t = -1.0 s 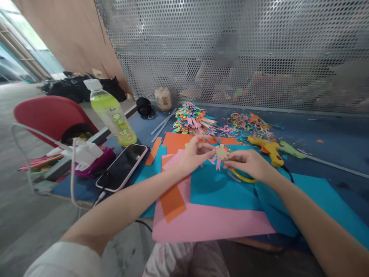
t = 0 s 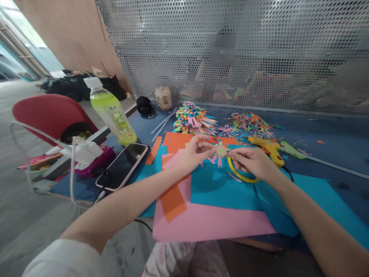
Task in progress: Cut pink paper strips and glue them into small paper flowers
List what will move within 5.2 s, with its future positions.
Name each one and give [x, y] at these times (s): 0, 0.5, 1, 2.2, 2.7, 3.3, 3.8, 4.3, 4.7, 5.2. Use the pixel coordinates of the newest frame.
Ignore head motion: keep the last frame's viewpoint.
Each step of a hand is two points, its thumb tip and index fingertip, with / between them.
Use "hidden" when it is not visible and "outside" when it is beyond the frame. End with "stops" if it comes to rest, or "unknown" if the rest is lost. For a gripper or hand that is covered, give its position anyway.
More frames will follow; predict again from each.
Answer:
small pink and green paper flower: [221, 151] [223, 153] [222, 151] [217, 162] [218, 166] stops
yellow hot glue gun: [268, 148] [268, 148] [268, 148] [268, 148] [268, 148] [273, 147] [281, 126] [253, 130] [246, 132] [246, 131]
short pink paper strip: hidden hidden hidden hidden hidden hidden [203, 140] [211, 142] stops
left hand: [217, 151]/[210, 139] [219, 154]/[212, 140] [218, 152]/[210, 140] [212, 160]/[218, 152] [207, 162]/[217, 151] [204, 153]/[215, 145] [206, 144]/[202, 137] [207, 144]/[205, 137] stops
right hand: [229, 154]/[228, 162] [227, 158]/[228, 161] [230, 157]/[228, 157] [238, 147]/[233, 145] [264, 141]/[261, 142] [256, 146]/[275, 149] [267, 136]/[279, 130] [248, 144]/[254, 133] [248, 145]/[250, 133] [248, 144]/[250, 134]

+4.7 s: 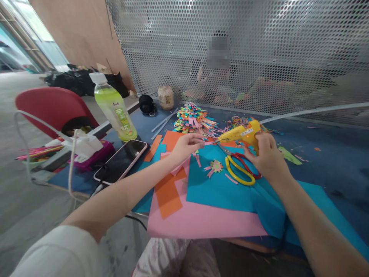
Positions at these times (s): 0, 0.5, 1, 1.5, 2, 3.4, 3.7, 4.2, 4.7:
yellow hot glue gun: [244, 134] [244, 133] [244, 133] [244, 134] [243, 135] [270, 141] [261, 144] [266, 147] [266, 147]
short pink paper strip: [209, 143] [209, 143] [210, 145] [209, 145] [209, 143] [210, 144] [214, 154] stops
left hand: [206, 145]/[204, 138] [206, 145]/[204, 138] [207, 147]/[204, 134] [205, 147]/[208, 137] [206, 143]/[207, 140] [209, 143]/[206, 144] [214, 151]/[212, 152] [214, 155]/[212, 155] [213, 152]/[214, 149]
right hand: [246, 147]/[248, 136] [246, 147]/[248, 137] [246, 146]/[247, 138] [244, 148]/[251, 138] [243, 149]/[250, 139] [262, 144]/[272, 143] [249, 145]/[253, 140] [230, 156]/[228, 155] [258, 142]/[257, 144]

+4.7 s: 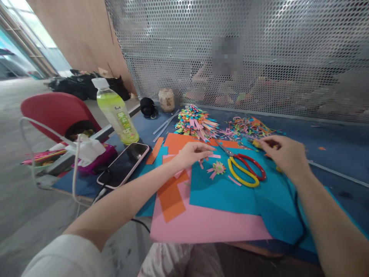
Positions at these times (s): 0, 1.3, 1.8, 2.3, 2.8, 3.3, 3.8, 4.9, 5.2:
small pink and green paper flower: [218, 168] [218, 168] [220, 167] [223, 161] stops
short pink paper strip: [216, 156] [214, 154] [214, 152] [210, 145] [210, 146] [214, 152] [216, 156] stops
left hand: [215, 154]/[216, 151] [213, 152]/[213, 150] [212, 153]/[213, 149] [208, 147]/[209, 144] [208, 147]/[208, 144] [211, 153]/[214, 149] [214, 156]/[217, 152] stops
right hand: [261, 143]/[260, 145] [261, 144]/[261, 146] [219, 171]/[223, 163] [223, 163]/[228, 157] [225, 160]/[227, 156] [226, 161]/[228, 150] [227, 160]/[229, 150] [226, 161]/[230, 155] [225, 162]/[230, 155]

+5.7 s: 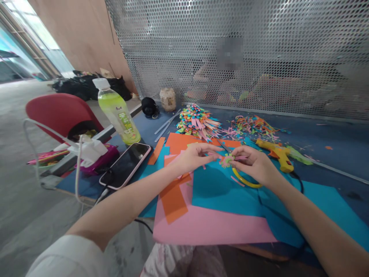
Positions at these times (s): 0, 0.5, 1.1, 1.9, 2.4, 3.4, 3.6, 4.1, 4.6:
small pink and green paper flower: [227, 161] [226, 162] [226, 162] [227, 161] [230, 159] [226, 167] [226, 173] [222, 156] [217, 149]
yellow hot glue gun: [277, 152] [277, 152] [277, 152] [277, 152] [277, 152] [277, 152] [277, 152] [271, 149] [264, 145]
left hand: [219, 158]/[223, 150] [220, 159]/[223, 153] [219, 159]/[222, 153] [219, 159]/[223, 152] [218, 152]/[221, 143] [224, 166]/[217, 168] [225, 169]/[222, 170] [221, 153]/[220, 158] [217, 146]/[213, 152]
right hand: [228, 164]/[233, 157] [229, 163]/[232, 157] [229, 164]/[232, 158] [229, 163]/[232, 158] [229, 162]/[233, 158] [232, 163]/[230, 167] [229, 168]/[228, 170] [264, 148]/[294, 150] unknown

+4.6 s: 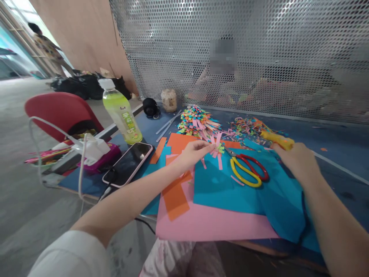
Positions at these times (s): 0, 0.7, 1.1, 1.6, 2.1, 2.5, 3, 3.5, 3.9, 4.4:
small pink and green paper flower: [218, 148] [210, 144] [211, 144] [210, 143] [209, 143] [208, 143] [207, 143] [207, 141] [203, 136] [208, 141]
yellow hot glue gun: [262, 146] [248, 138] [245, 140] [244, 139] [243, 139] [243, 140] [243, 141] [242, 141] [269, 131] [271, 148]
left hand: [218, 146]/[214, 152] [211, 140]/[202, 149] [210, 139]/[202, 149] [210, 139]/[202, 149] [209, 139]/[201, 148] [208, 139]/[201, 148] [207, 138]/[201, 148] [204, 137]/[199, 146] [202, 135]/[195, 143] [207, 138]/[198, 147]

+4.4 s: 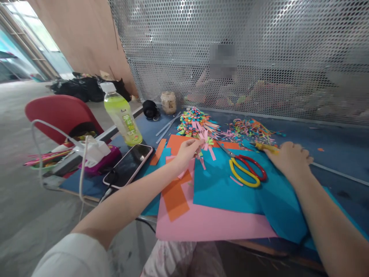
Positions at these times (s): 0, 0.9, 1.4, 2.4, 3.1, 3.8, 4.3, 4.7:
small pink and green paper flower: [208, 142] [219, 153] [222, 156] [224, 158] [224, 164] [224, 159] stops
yellow hot glue gun: [269, 149] [276, 154] stops
left hand: [206, 139]/[198, 149] [218, 149]/[212, 158] [220, 151]/[215, 160] [223, 154]/[217, 162] [222, 156]/[216, 165] [215, 146]/[218, 147] [224, 158]/[214, 165] [226, 163]/[219, 165]
right hand: [262, 147]/[278, 148] [225, 168]/[230, 172] [225, 167]/[228, 172] [223, 166]/[228, 174] [233, 164]/[226, 158] [229, 164]/[229, 167] [240, 162]/[231, 159] [239, 162]/[231, 159]

